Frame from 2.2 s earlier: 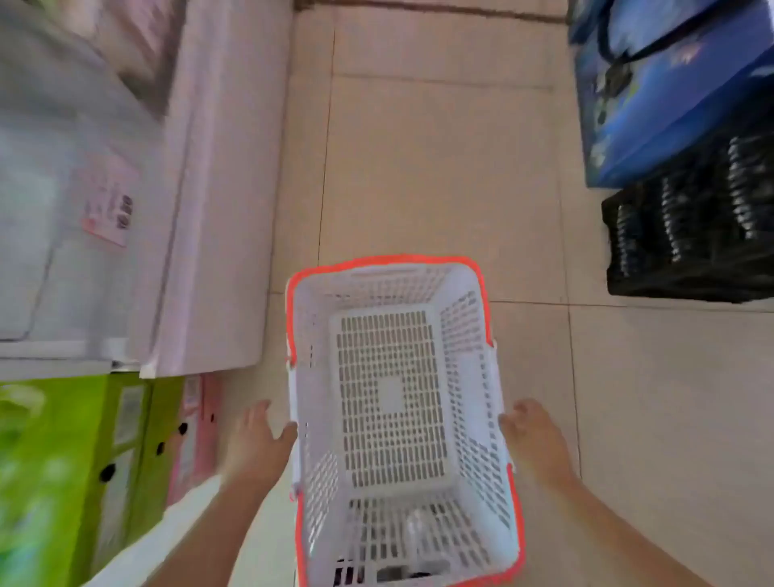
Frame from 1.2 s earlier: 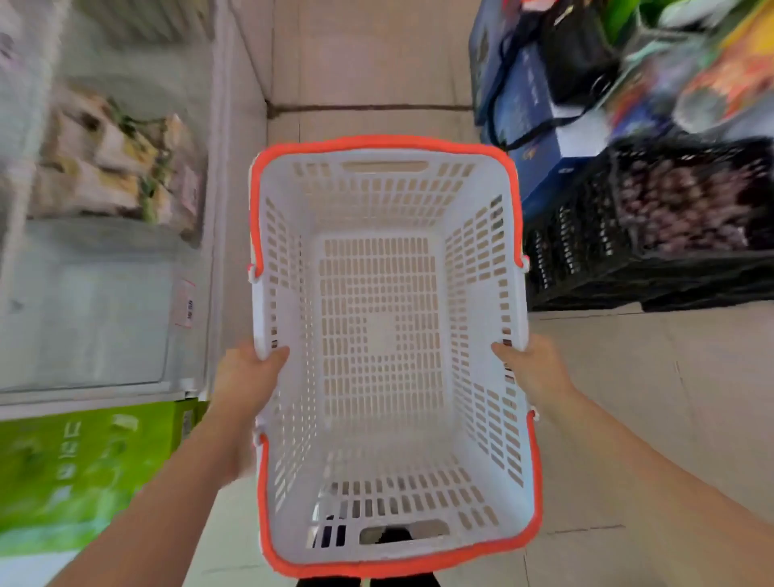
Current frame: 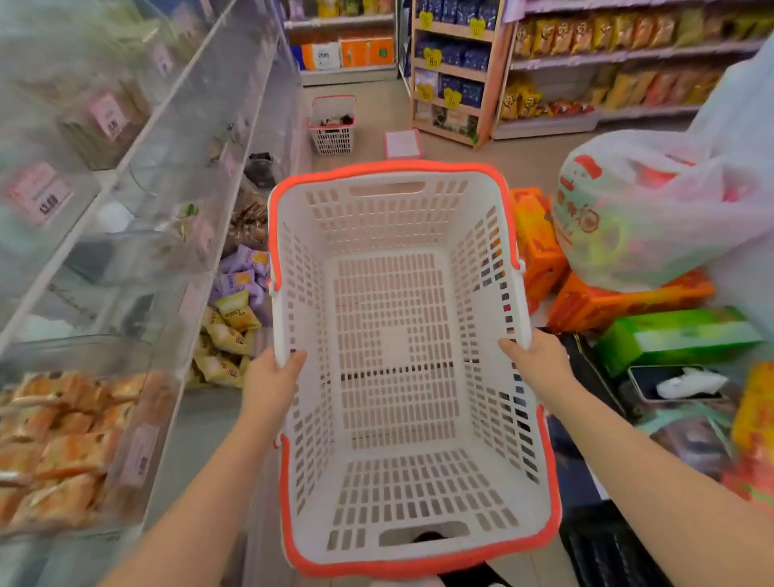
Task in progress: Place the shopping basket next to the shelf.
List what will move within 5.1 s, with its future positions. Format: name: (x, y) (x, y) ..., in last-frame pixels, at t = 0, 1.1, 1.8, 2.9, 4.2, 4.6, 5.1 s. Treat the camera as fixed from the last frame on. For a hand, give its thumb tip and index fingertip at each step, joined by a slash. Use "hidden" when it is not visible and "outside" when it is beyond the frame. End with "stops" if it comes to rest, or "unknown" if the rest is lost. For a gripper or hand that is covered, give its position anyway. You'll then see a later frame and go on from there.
white shopping basket with orange handles: (405, 361) (369, 132) (365, 81) (346, 100) (343, 158) (337, 174) (335, 178)
left hand: (300, 350)/(303, 349) (317, 107)/(315, 114) (325, 61)/(325, 65) (351, 59)/(352, 64) (356, 146)/(352, 148) (362, 158)/(359, 160) (350, 139)/(349, 143)
right hand: (500, 340)/(502, 344) (415, 112)/(416, 117) (398, 58)/(399, 60) (356, 69)/(357, 73) (356, 126)/(357, 131) (364, 147)/(359, 151) (355, 130)/(352, 134)

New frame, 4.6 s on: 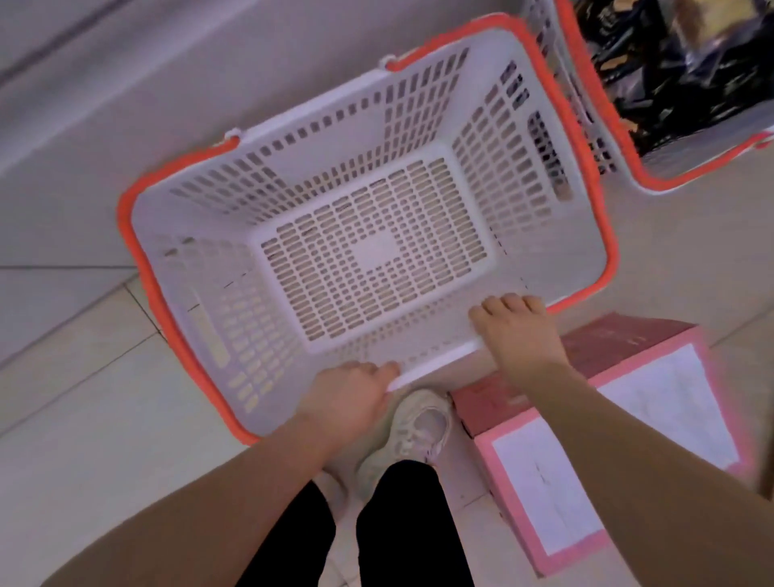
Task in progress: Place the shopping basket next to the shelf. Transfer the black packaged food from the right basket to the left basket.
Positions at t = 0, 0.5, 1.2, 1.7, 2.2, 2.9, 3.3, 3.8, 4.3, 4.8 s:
white shopping basket with orange handles: (369, 236) (352, 245) stops
bunch of black snack packets: hidden hidden hidden hidden hidden (641, 132) (633, 140) (648, 101) (654, 41) (443, 202)
bunch of black snack packets: hidden hidden hidden hidden hidden (720, 89) (688, 102) (689, 84) (677, 92) (496, 168)
left hand: (391, 384)/(399, 354) (408, 345)/(410, 318) unknown

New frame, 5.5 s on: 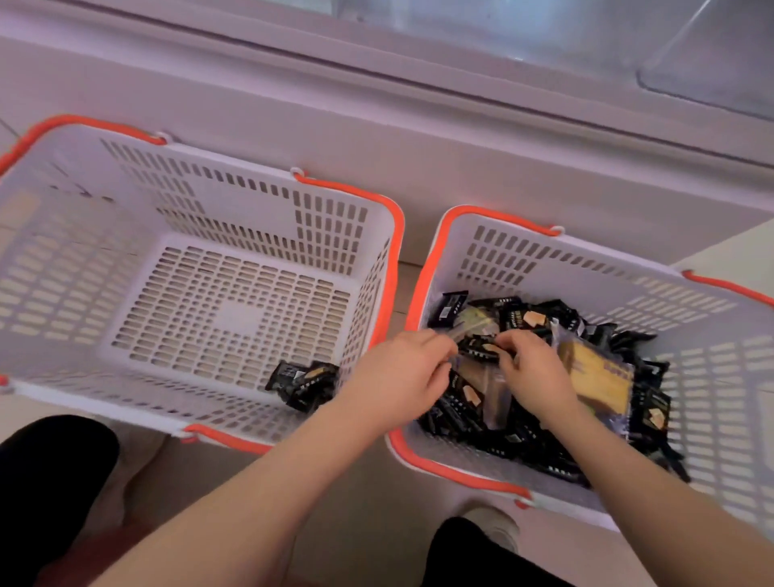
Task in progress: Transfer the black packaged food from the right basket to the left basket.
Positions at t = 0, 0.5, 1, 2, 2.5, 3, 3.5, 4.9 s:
bunch of black snack packets: (457, 405) (461, 411) (441, 396) (376, 250) (324, 361) (309, 352) stops
bunch of black snack packets: (522, 321) (522, 321) (514, 326) (436, 257) (326, 297) stops
bunch of black snack packets: hidden hidden hidden hidden hidden hidden (428, 425) (469, 425)
left hand: (447, 357)/(454, 344) (471, 390)/(473, 373) (449, 403)/(472, 389) (383, 263)/(373, 244) (328, 372)/(308, 349) (432, 352)/(433, 339) (451, 369)/(450, 368) (495, 431)/(487, 410)
right hand: (503, 352)/(494, 338) (492, 351)/(476, 331) (503, 347)/(514, 301) (441, 264)/(442, 222) (353, 316)/(346, 297) (456, 403)/(451, 391) (468, 412)/(446, 388) (522, 410)/(534, 373)

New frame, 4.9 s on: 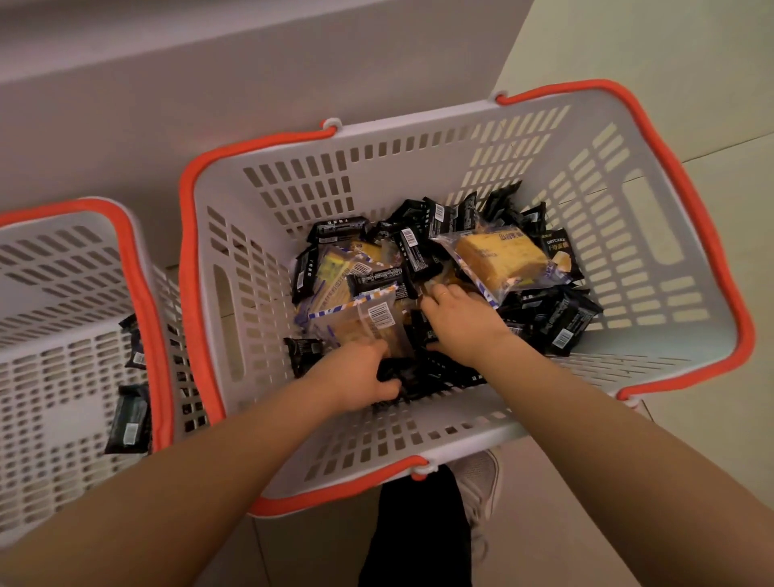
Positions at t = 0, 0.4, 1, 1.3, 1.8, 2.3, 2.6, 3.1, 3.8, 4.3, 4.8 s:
yellow cake in clear wrapper: (502, 259) (502, 259) (502, 259) (502, 259) (502, 259) (492, 256) (446, 265) (342, 367) stops
bunch of black snack packets: (397, 373) (392, 370) (109, 364) (115, 410) (126, 431) (126, 431) (126, 431) hidden hidden hidden hidden
bunch of black snack packets: (429, 333) (427, 334) (181, 316) (161, 380) (145, 359) (145, 359) (145, 359) hidden hidden hidden hidden
bunch of black snack packets: hidden hidden hidden hidden hidden hidden hidden (440, 356) (474, 353) (457, 340) (448, 336)
bunch of black snack packets: hidden hidden hidden hidden hidden hidden hidden (526, 279) (518, 290) (510, 288) (520, 264)
left hand: (400, 381)/(388, 360) (392, 384)/(388, 348) (39, 431)/(3, 401) (23, 493)/(4, 469) (214, 408)/(233, 364) (396, 308)/(408, 296) (410, 290)/(418, 222) (346, 327)/(354, 282) (484, 377)/(466, 301) (458, 337)/(454, 307) (442, 329)/(440, 305)
right hand: (425, 338)/(420, 293) (430, 326)/(417, 299) (17, 381)/(45, 331) outside/(39, 378) (345, 342)/(340, 338) (492, 285)/(483, 248) (463, 290)/(451, 252) (465, 312)/(453, 303) (527, 298)/(493, 262) (500, 299)/(502, 267) (513, 267)/(528, 249)

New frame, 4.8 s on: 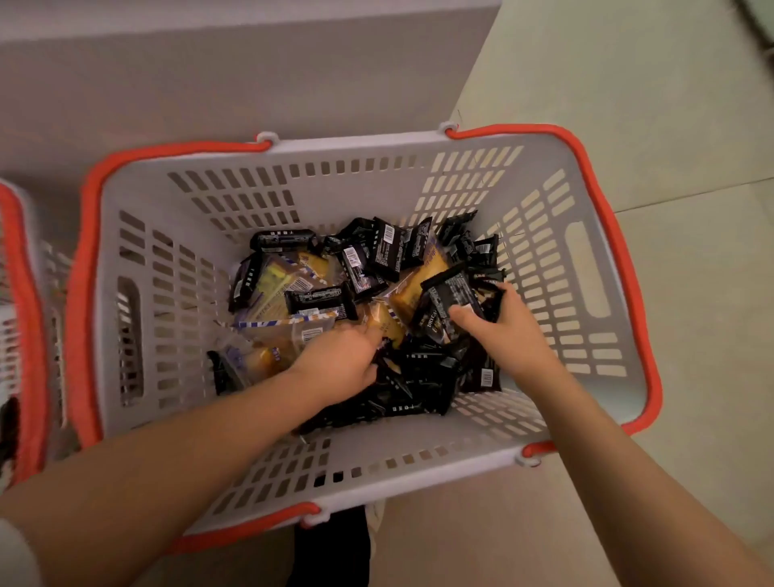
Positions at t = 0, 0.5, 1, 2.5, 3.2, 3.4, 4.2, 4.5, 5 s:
bunch of black snack packets: (381, 363) (36, 368) outside outside hidden hidden hidden hidden hidden
bunch of black snack packets: (453, 303) (164, 318) outside hidden hidden hidden hidden hidden hidden
bunch of black snack packets: hidden hidden (209, 350) (339, 293) (352, 261) (364, 253) (360, 249) (399, 247) (422, 256)
bunch of black snack packets: hidden hidden hidden (380, 310) (417, 250) (435, 265) (430, 324) (431, 332) (491, 277)
left hand: (375, 356)/(378, 329) (24, 343)/(15, 321) outside (329, 303)/(337, 274) (358, 249)/(348, 245) (370, 252)/(346, 242) (373, 255)/(353, 221) (405, 246)/(393, 232) (449, 250)/(427, 236)
right hand: (448, 303)/(470, 283) (166, 289)/(254, 253) outside (368, 315)/(376, 297) (402, 245)/(436, 238) (423, 255)/(439, 254) (428, 346)/(430, 302) (427, 346)/(430, 308) (473, 261)/(478, 251)

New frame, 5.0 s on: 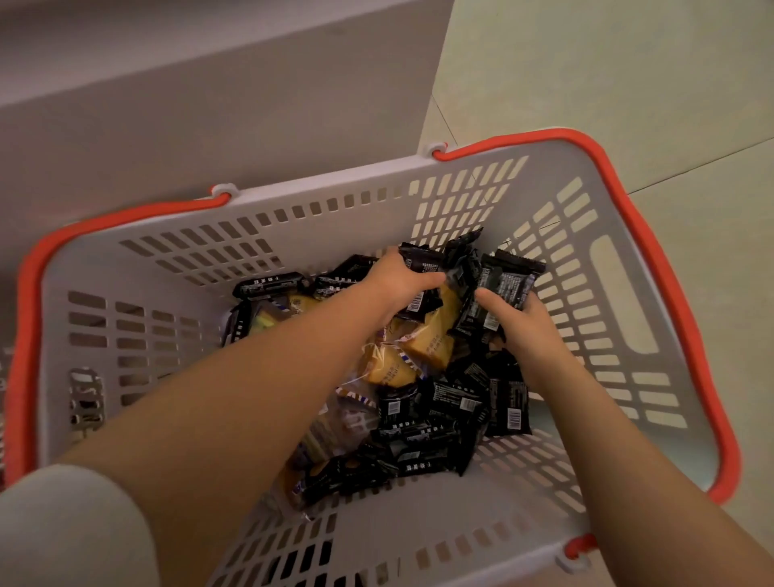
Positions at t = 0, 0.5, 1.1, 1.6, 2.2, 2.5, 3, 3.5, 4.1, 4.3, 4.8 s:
bunch of black snack packets: (420, 278) (431, 287) (217, 370) outside outside stops
bunch of black snack packets: (498, 297) (484, 301) (301, 356) outside outside outside hidden hidden hidden hidden hidden
bunch of black snack packets: hidden hidden hidden hidden hidden hidden (371, 470) (391, 456) (371, 460) (362, 455) outside
bunch of black snack packets: hidden hidden hidden hidden hidden hidden (423, 402) (418, 404) (400, 412) (400, 378) (54, 515)
left hand: (446, 273)/(421, 258) (453, 301)/(431, 272) (189, 454)/(152, 349) outside outside outside (350, 464)/(362, 438) (370, 464)/(386, 432) (343, 462)/(377, 434) (347, 458)/(361, 432) outside
right hand: (474, 284)/(480, 269) (461, 297)/(467, 286) (226, 396)/(294, 304) outside outside (232, 447)/(237, 426) (440, 412)/(441, 377) (440, 400)/(435, 387) (393, 425)/(390, 389) (389, 387)/(396, 363) outside/(57, 469)

